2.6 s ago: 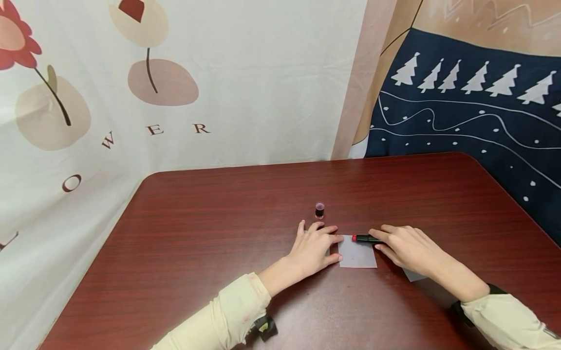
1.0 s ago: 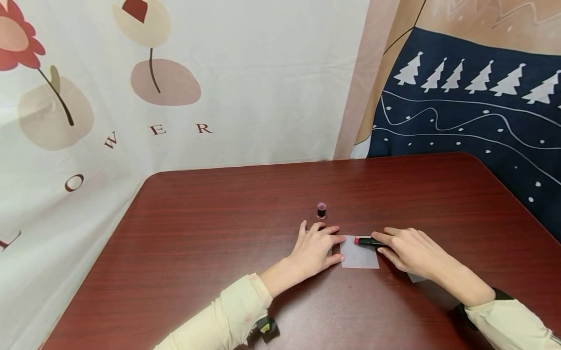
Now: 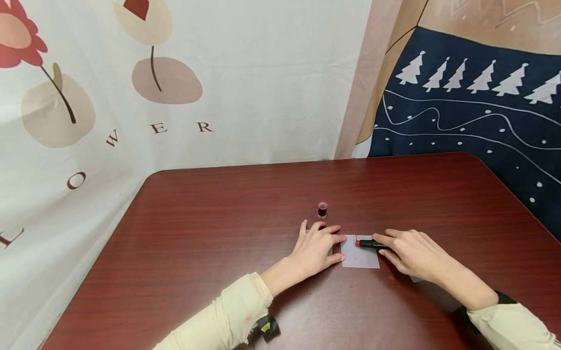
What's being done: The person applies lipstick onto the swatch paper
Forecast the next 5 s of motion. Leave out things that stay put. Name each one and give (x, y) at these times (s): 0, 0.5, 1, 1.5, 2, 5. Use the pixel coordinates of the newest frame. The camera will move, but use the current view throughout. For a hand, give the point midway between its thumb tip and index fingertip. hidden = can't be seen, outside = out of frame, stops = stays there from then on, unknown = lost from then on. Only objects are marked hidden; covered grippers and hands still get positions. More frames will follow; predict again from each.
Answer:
right hand: (369, 246) (369, 247) (370, 248) (370, 249) (370, 251) (372, 257)

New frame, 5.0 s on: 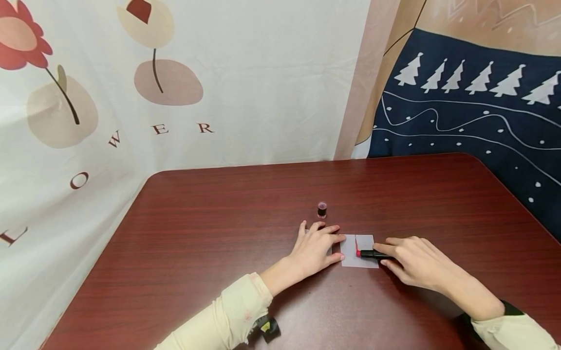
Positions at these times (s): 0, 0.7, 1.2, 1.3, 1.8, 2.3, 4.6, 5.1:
black lipstick with red tip: (374, 254) (375, 256) (375, 258) (375, 258) (376, 260) (377, 261) (377, 267) (377, 268)
right hand: (371, 256) (371, 258) (372, 260) (371, 260) (372, 263) (372, 263) (373, 269) (372, 270)

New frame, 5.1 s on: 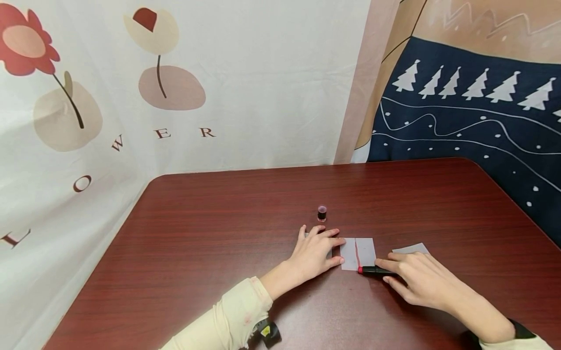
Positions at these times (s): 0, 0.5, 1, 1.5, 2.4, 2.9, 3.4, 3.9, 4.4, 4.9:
black lipstick with red tip: (377, 270) (377, 271) (375, 265) (394, 250) (428, 241) (439, 238) (449, 238) (449, 241) (448, 248) (443, 242)
square white swatch paper: (415, 249) (415, 249) (415, 249) (415, 249) (415, 249) (415, 249) (415, 249) (434, 260) (435, 265) (431, 265)
right hand: (372, 273) (373, 273) (370, 268) (389, 251) (425, 244) (431, 243) (444, 238) (447, 242) (443, 249) (439, 242)

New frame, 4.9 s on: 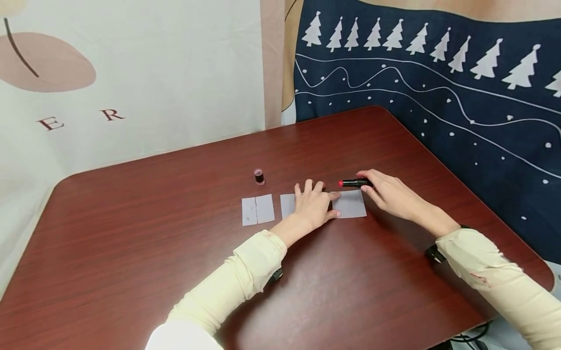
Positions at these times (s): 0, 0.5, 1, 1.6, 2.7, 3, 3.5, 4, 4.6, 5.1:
black lipstick with red tip: (356, 183) (353, 187) (352, 186) (357, 186) (355, 188) (355, 188) (356, 191) (356, 191) stops
right hand: (353, 184) (349, 187) (351, 186) (354, 186) (352, 189) (352, 189) (354, 192) (354, 192) stops

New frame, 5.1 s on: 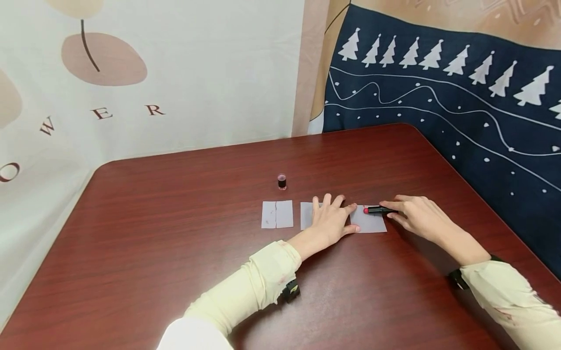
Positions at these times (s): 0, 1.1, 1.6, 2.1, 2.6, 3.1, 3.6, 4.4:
black lipstick with red tip: (380, 210) (387, 201) (380, 199) (379, 202) (379, 203) (379, 205) (379, 207) (380, 211)
right hand: (378, 211) (383, 204) (378, 198) (376, 205) (377, 204) (377, 205) (377, 207) (377, 211)

